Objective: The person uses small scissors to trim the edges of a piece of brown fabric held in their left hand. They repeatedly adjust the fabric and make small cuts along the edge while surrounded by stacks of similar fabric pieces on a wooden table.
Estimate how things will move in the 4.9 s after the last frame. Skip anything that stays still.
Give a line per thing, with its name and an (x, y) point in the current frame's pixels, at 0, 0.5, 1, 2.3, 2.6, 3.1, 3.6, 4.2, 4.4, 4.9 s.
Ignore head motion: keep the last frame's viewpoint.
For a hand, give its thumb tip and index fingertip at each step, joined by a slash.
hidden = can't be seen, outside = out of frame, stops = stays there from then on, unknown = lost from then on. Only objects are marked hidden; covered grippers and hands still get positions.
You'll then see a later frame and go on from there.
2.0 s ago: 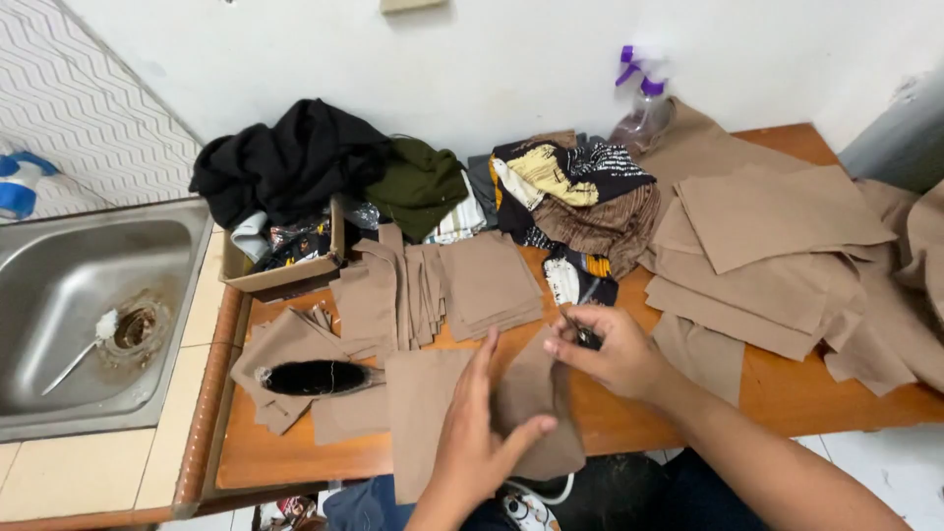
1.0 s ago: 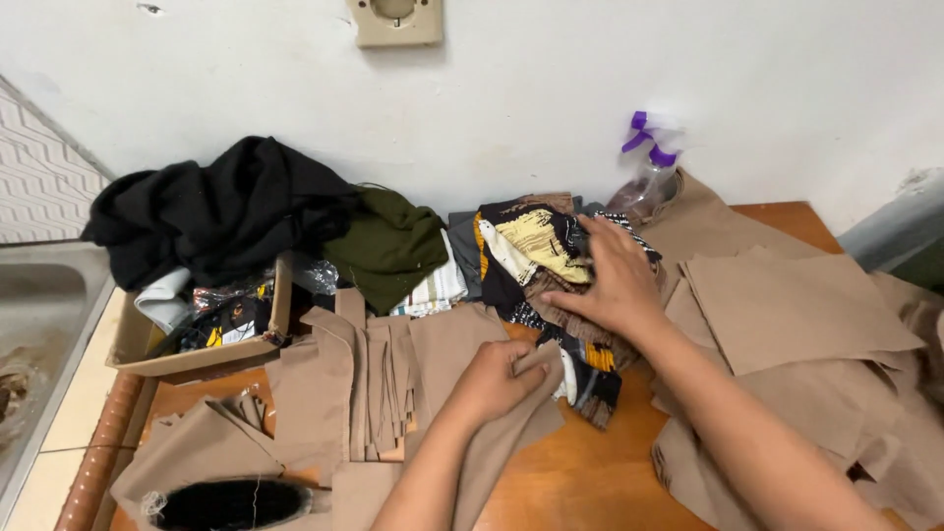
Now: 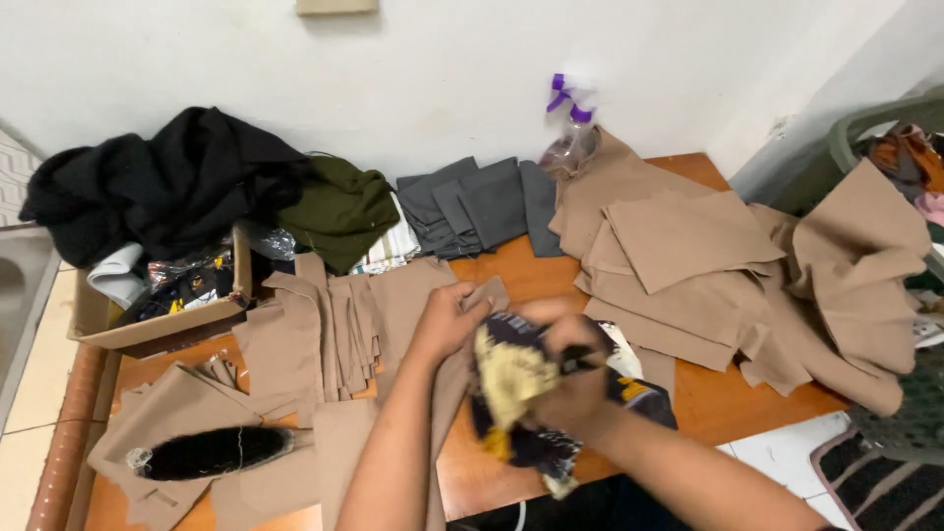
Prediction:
brown fabric piece: (460, 354) (486, 318) (503, 300) (518, 314) stops
small black scissors: hidden hidden (532, 529) (574, 265) (569, 269) (568, 272) (551, 286) stops
black, yellow and brown patterned cloth: (538, 386) (520, 404) (520, 426) (526, 389) stops
left hand: (490, 297)/(462, 313) (494, 296)/(469, 314) (523, 267)/(510, 266) (516, 261)/(514, 262) (504, 261)/(506, 267) (529, 275)/(529, 270) (532, 266)/(531, 262) (523, 268)/(527, 269) (528, 269)/(533, 273) (528, 273)/(534, 275)
right hand: (518, 362)/(546, 366) (558, 433)/(569, 405) (522, 500)/(521, 513) (543, 292)/(571, 278) (541, 299)/(569, 284) (562, 254)/(546, 274) (556, 272)/(535, 294) stops

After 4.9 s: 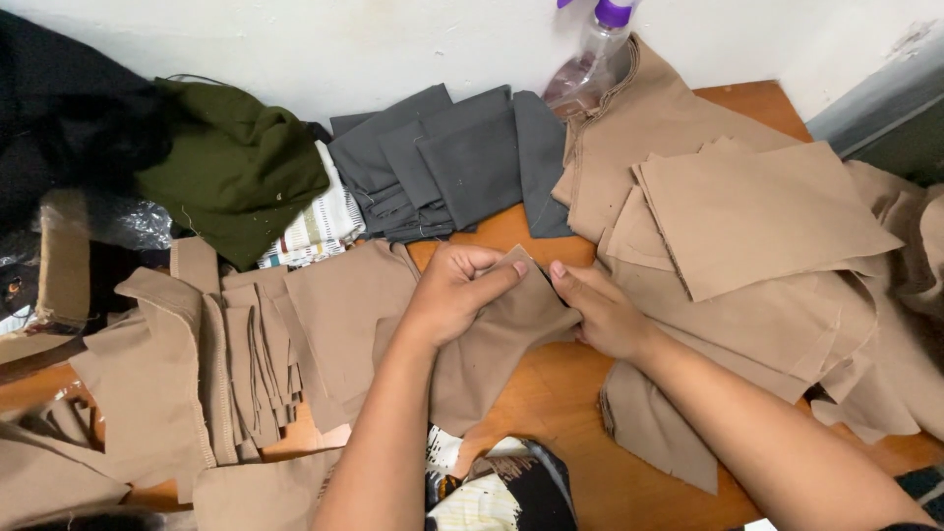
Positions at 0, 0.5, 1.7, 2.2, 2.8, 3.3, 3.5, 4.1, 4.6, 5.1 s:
brown fabric piece: (494, 327) (496, 327) (504, 335) (504, 337) (493, 321) (492, 311) (492, 311) (476, 322) stops
small black scissors: (553, 286) (553, 283) (577, 250) (593, 249) (690, 217) (685, 212) (730, 202) (644, 249) (617, 261) (611, 253)
left hand: (516, 271)/(525, 274) (521, 271)/(528, 275) (530, 287)/(526, 274) (538, 303)/(528, 275) (515, 281)/(511, 263) (486, 242)/(489, 229) (478, 236)/(484, 227) (519, 276)/(492, 264) (524, 295)/(502, 268) (522, 290)/(499, 265)
right hand: (557, 266)/(520, 300) (556, 262)/(523, 304) (558, 256)/(547, 263) (562, 246)/(561, 255) (670, 195)/(661, 204) (677, 190)/(661, 199) (715, 182)/(699, 187) (615, 236)/(606, 246) (559, 269)/(566, 249) (584, 256)/(584, 245)

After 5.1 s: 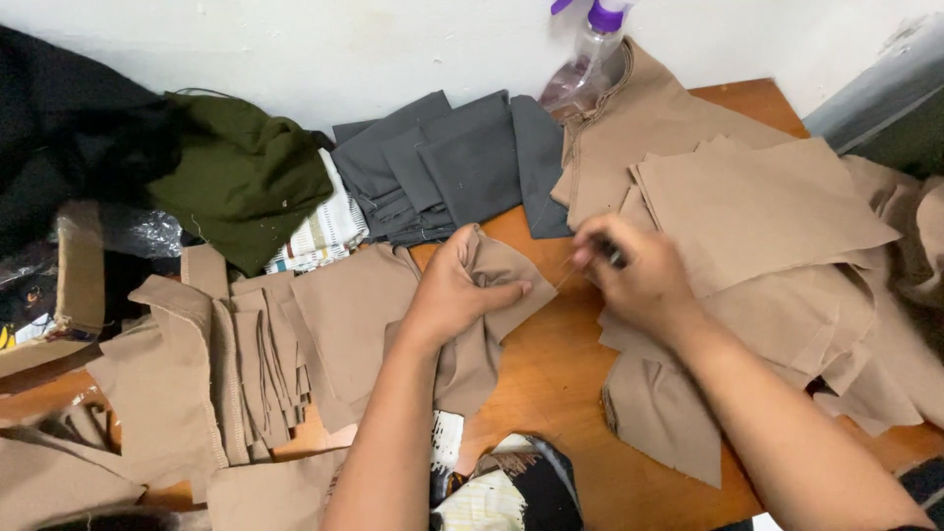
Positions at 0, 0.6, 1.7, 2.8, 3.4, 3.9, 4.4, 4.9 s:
brown fabric piece: (478, 324) (496, 318) (505, 350) (495, 320) (489, 327) stops
small black scissors: (612, 254) (597, 273) (595, 276) (596, 271) (617, 252) (587, 274) (571, 302) (568, 299)
left hand: (526, 291)/(503, 267) (514, 267)/(500, 256) (542, 304)/(530, 307) (516, 259)/(498, 226) (510, 254)/(490, 247) (540, 302)/(513, 263) (547, 295)/(516, 260) (542, 294)/(519, 257)
right hand: (586, 257)/(586, 246) (559, 280)/(564, 283) (544, 282)/(550, 275) (549, 294)/(562, 291) (574, 253)/(564, 241) (555, 283)/(557, 297) (561, 267)/(568, 318) (556, 265)/(572, 314)

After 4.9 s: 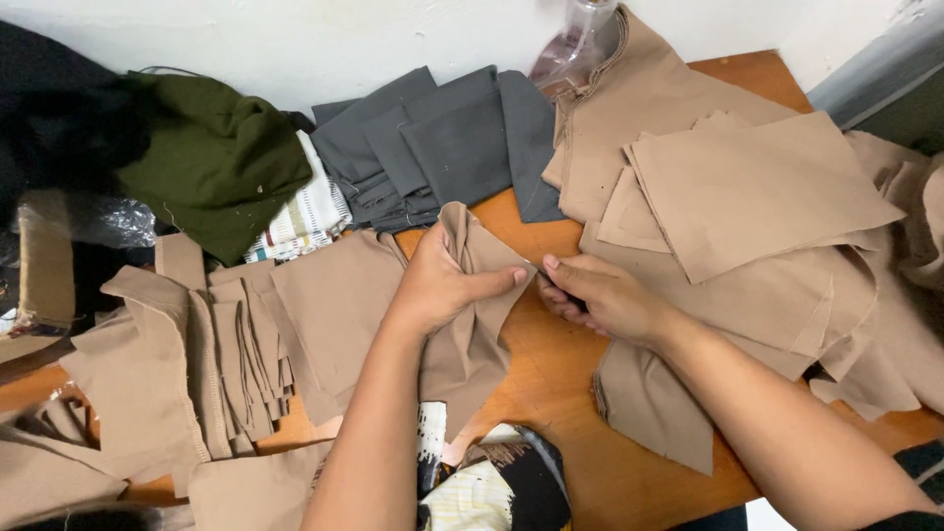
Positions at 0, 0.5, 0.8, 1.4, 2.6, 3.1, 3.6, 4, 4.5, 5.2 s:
small black scissors: (555, 283) (545, 275) (543, 273) (540, 273) (540, 269) (540, 269) (537, 267) (537, 266) (555, 278) (571, 263)
left hand: (527, 279)/(502, 240) (525, 279)/(502, 238) (527, 278)/(502, 238) (525, 278)/(498, 238) (529, 285)/(505, 240) (533, 289)/(511, 239) (534, 288)/(510, 239) (535, 288)/(506, 244) (538, 290)/(506, 245) (541, 302)/(514, 248)
right hand: (543, 249)/(560, 299) (544, 249)/(561, 299) (543, 248)/(562, 299) (542, 250)/(560, 299) (545, 247)/(562, 299) (544, 247)/(560, 300) (541, 246)/(554, 299) (537, 245)/(557, 300) (547, 241)/(554, 298) (568, 221)/(540, 261)

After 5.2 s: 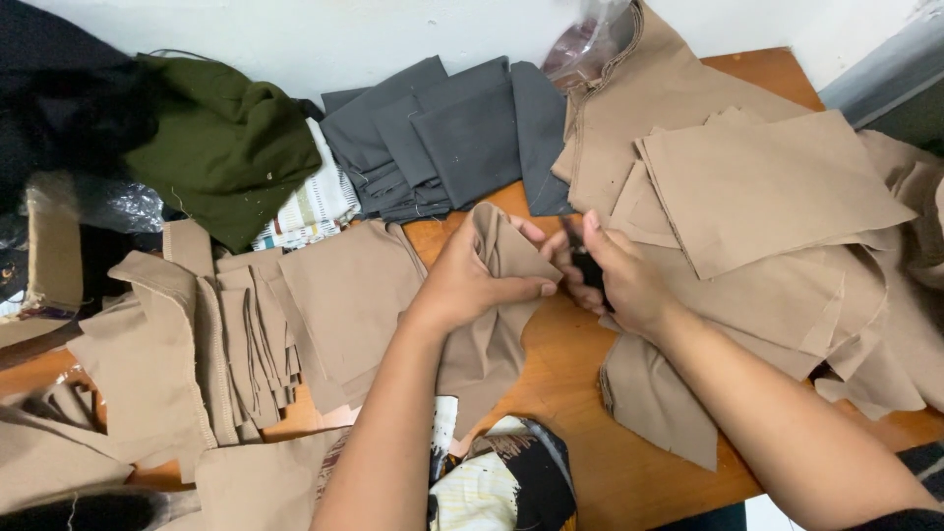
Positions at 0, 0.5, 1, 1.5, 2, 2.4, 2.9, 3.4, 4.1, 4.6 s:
brown fabric piece: (491, 322) (493, 322) (494, 322) (494, 322) (493, 321) (498, 303) stops
small black scissors: (581, 257) (565, 273) (570, 279) (567, 277) (564, 272) (564, 252) (568, 261) (568, 262) (559, 253) (556, 249)
left hand: (551, 295)/(525, 240) (555, 298)/(519, 245) (557, 294)/(517, 241) (557, 291)/(516, 240) (559, 293)/(517, 239) (518, 260)/(504, 230) (533, 266)/(510, 228) stops
right hand: (579, 214)/(549, 254) (559, 246)/(545, 287) (559, 244)/(552, 292) (558, 239)/(555, 292) (560, 240)/(559, 292) (565, 235)/(558, 282) (564, 241)/(551, 280) (565, 241)/(549, 279) (563, 239)/(540, 281) (562, 238)/(540, 280)

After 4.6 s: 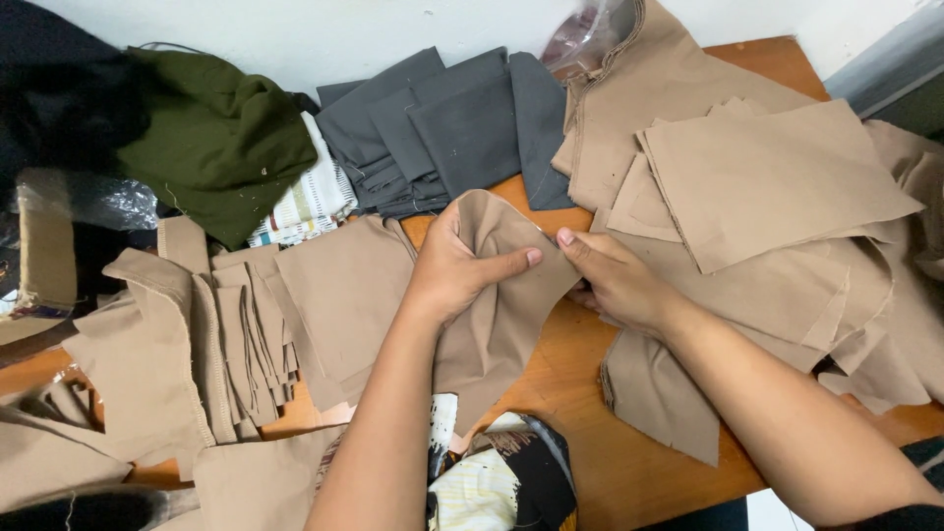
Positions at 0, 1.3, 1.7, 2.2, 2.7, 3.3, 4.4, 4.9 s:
left hand: (537, 259)/(509, 224) (541, 254)/(518, 216) (545, 259)/(522, 200) (543, 258)/(522, 200) (544, 256)/(520, 199) (534, 227)/(526, 224) (538, 244)/(517, 220) (533, 243)/(513, 219)
right hand: (562, 232)/(539, 275) (572, 233)/(563, 287) (569, 231)/(557, 285) (565, 228)/(547, 281) (564, 221)/(545, 277) stops

